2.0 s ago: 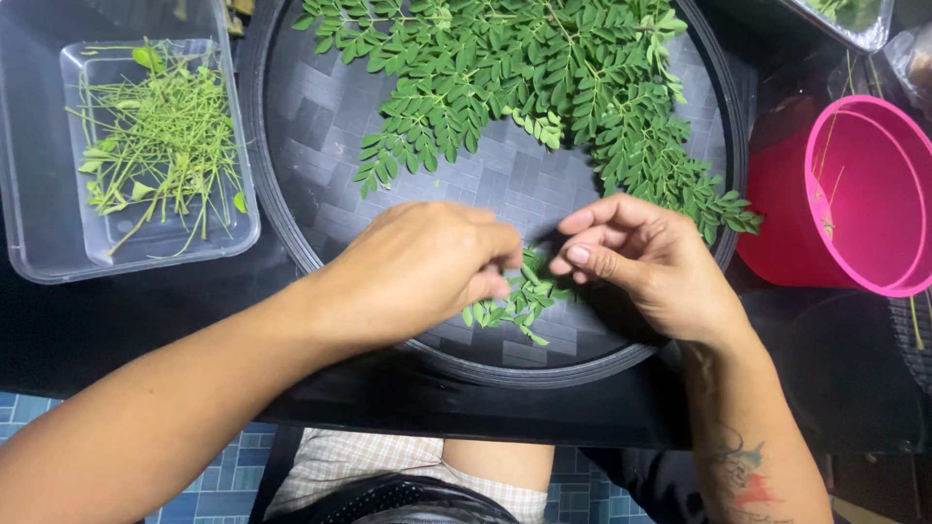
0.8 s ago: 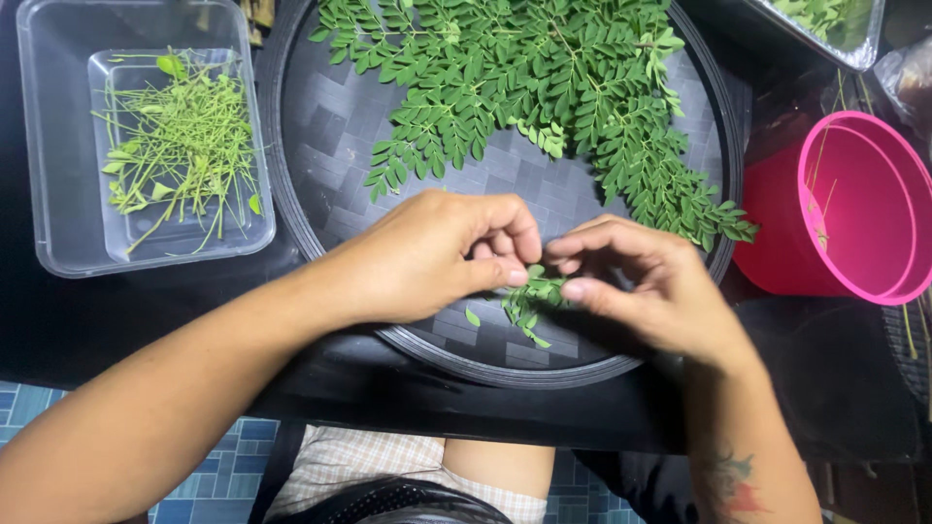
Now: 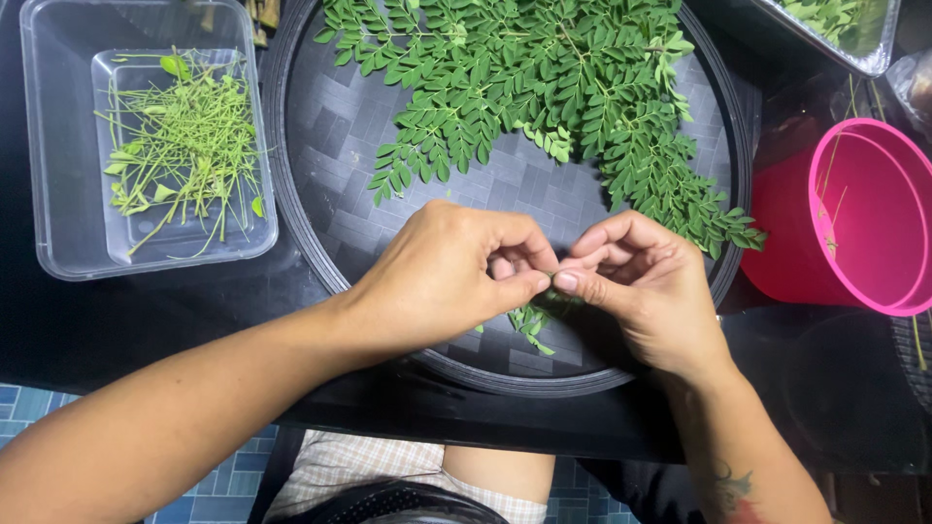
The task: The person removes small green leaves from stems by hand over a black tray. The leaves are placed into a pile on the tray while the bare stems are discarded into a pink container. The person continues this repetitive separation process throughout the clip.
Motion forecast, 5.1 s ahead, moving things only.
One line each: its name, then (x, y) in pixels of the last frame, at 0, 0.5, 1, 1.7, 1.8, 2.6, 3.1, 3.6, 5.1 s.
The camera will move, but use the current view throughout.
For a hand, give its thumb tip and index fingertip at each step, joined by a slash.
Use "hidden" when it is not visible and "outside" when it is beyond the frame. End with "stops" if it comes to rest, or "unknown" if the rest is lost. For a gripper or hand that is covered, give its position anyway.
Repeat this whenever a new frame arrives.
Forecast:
left hand: (538, 282)/(542, 267) (548, 275)/(545, 262) (303, 87)/(285, 81) (478, 246)/(480, 242) (489, 244)/(488, 238) (544, 272)/(538, 260) (544, 274)/(537, 265) (539, 271)/(541, 257) (496, 258)/(494, 228)
right hand: (565, 275)/(579, 253) (572, 272)/(586, 248) (598, 295)/(596, 246) (544, 291)/(539, 260) (540, 282)/(546, 253) (569, 269)/(568, 270) (573, 270)/(572, 271) (578, 268)/(576, 269) (552, 261)/(560, 252)

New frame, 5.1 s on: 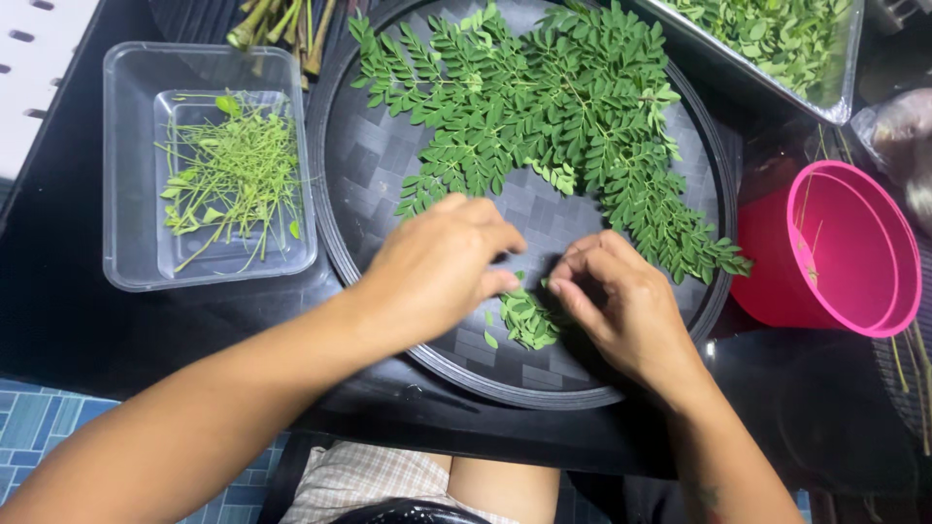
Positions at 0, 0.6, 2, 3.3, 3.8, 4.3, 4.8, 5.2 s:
small moringa sprig: hidden hidden (654, 102) (545, 183) (559, 185) (546, 168) (548, 207) (563, 226)
left hand: (507, 284)/(506, 258) (534, 323)/(531, 314) (665, 74)/(670, 31) (531, 134)/(521, 128) (539, 128)/(528, 127) (495, 74)/(506, 93) (477, 43)/(488, 62) (559, 175)/(565, 184)
right hand: (558, 288)/(566, 280) (613, 261)/(611, 243) (680, 104)/(670, 91) (546, 149)/(544, 122) (556, 145)/(562, 140) (564, 142)/(570, 141) (562, 195)/(558, 181) (581, 220)/(584, 201)

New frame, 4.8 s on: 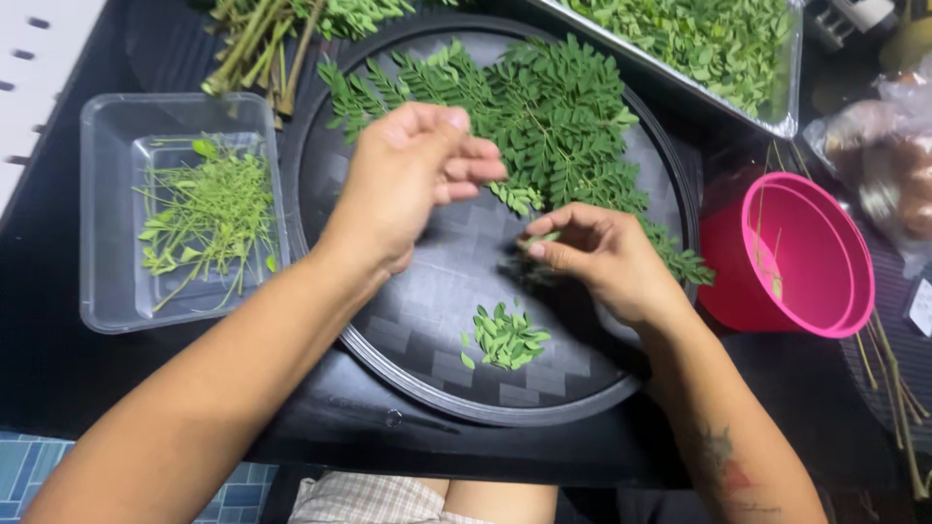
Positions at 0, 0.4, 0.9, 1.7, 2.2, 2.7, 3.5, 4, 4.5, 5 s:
small moringa sprig: (533, 255) (547, 271) (550, 267) hidden hidden hidden hidden hidden hidden hidden
left hand: (460, 118)/(470, 132) (540, 226)/(547, 234) (552, 241)/(555, 249) (524, 310)/(534, 294) (531, 288)/(528, 278) (529, 266)/(530, 260) (555, 283)/(557, 268) (553, 289)/(551, 269) (446, 239)/(439, 238) (308, 155)/(289, 131)
right hand: (545, 244)/(540, 231) (564, 265)/(565, 249) (559, 262)/(560, 256) (799, 253)/(813, 244) (572, 291)/(564, 263) (566, 282)/(557, 282) (565, 286)/(560, 286) (576, 287)/(571, 288) (582, 281)/(581, 270) (564, 278)/(563, 261)

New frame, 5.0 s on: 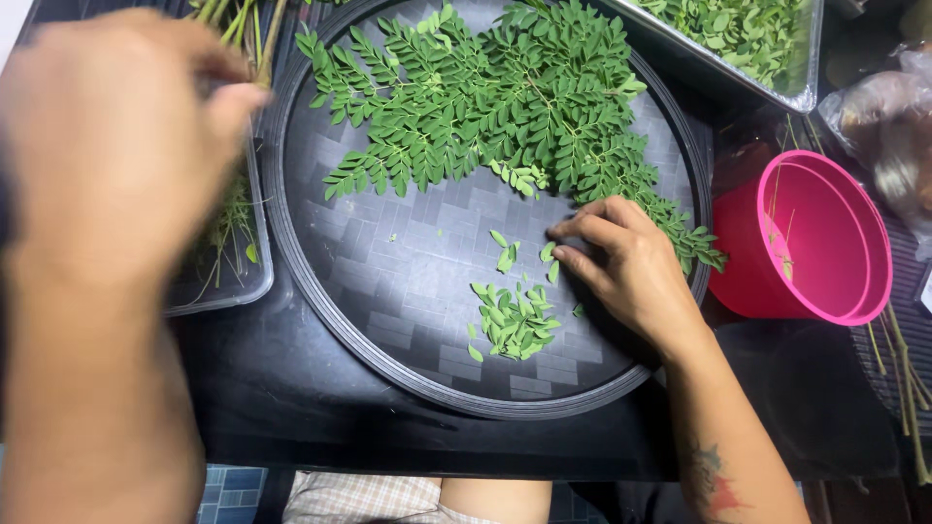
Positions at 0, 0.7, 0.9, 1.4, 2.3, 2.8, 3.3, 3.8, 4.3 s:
left hand: (263, 114)/(237, 84) (541, 261)/(539, 246) (538, 272)/(538, 239) (519, 247)/(513, 244) (568, 315)/(569, 282) (543, 316)/(545, 301) (543, 323)/(539, 313) (222, 136)/(208, 127) (529, 301)/(511, 274)
right hand: (559, 251)/(559, 232) (566, 264)/(571, 260) (568, 268)/(571, 264) (581, 293)/(575, 281) (578, 302)/(578, 296) (581, 320)/(580, 314) (580, 326)/(578, 319) (550, 304)/(552, 286) (550, 298)/(558, 286)

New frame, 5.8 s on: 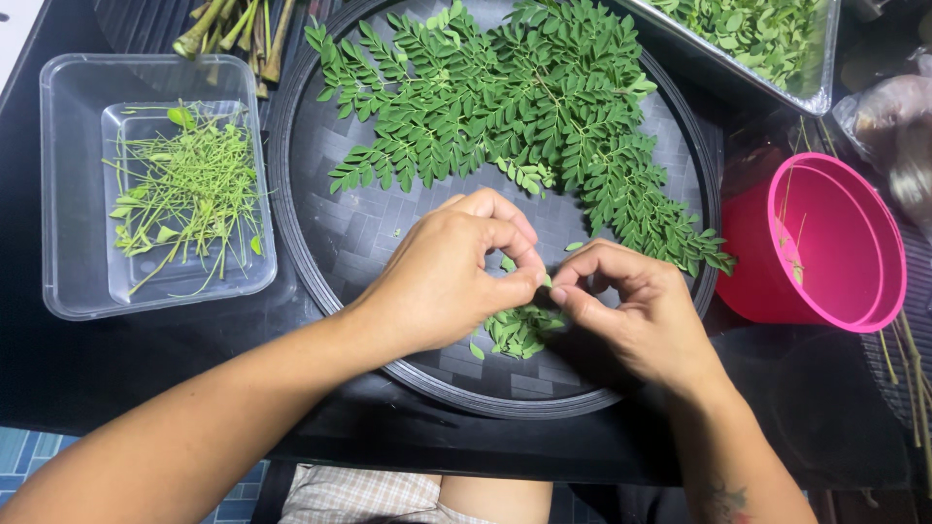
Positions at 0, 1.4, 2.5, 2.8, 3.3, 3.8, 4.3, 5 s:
left hand: (531, 283)/(528, 277) (519, 262)/(515, 258) (495, 289)/(510, 279) (518, 283)/(522, 280) (535, 274)/(522, 263) (513, 273)/(502, 274) (488, 287)/(482, 289) (479, 251)/(506, 222)
right hand: (554, 295)/(557, 291) (554, 286)/(558, 277) (816, 237)/(823, 233) (797, 199)/(805, 185) (543, 278)/(540, 255) (559, 289)/(560, 270) (601, 257)/(600, 258) (823, 226)/(833, 218)

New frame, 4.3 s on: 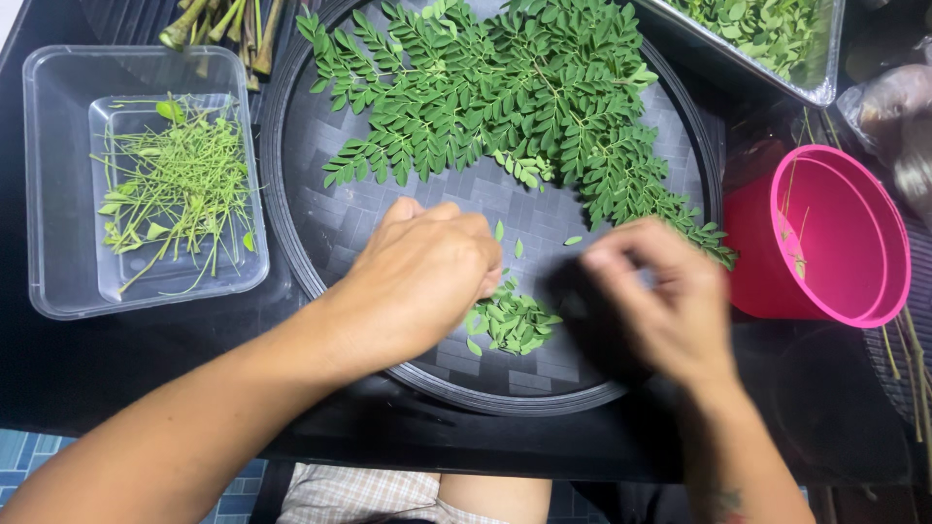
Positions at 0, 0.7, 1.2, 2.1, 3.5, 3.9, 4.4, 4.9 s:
leafy moringa frond: (582, 115) (582, 115) (582, 115) (682, 108) (530, 125) (476, 109) outside (505, 150)
left hand: (488, 284)/(482, 285) (479, 248)/(507, 218) (498, 308)/(506, 300) (501, 260)/(498, 237) (405, 127)/(400, 110) (377, 91)/(368, 71) (405, 115)/(377, 49) (475, 189)/(486, 120)
right hand: (603, 253)/(602, 255) (833, 222)/(843, 213) (551, 295)/(535, 264) (722, 82)/(715, 80) (598, 126)/(613, 95) (559, 109)/(549, 85) outside (597, 186)/(597, 165)

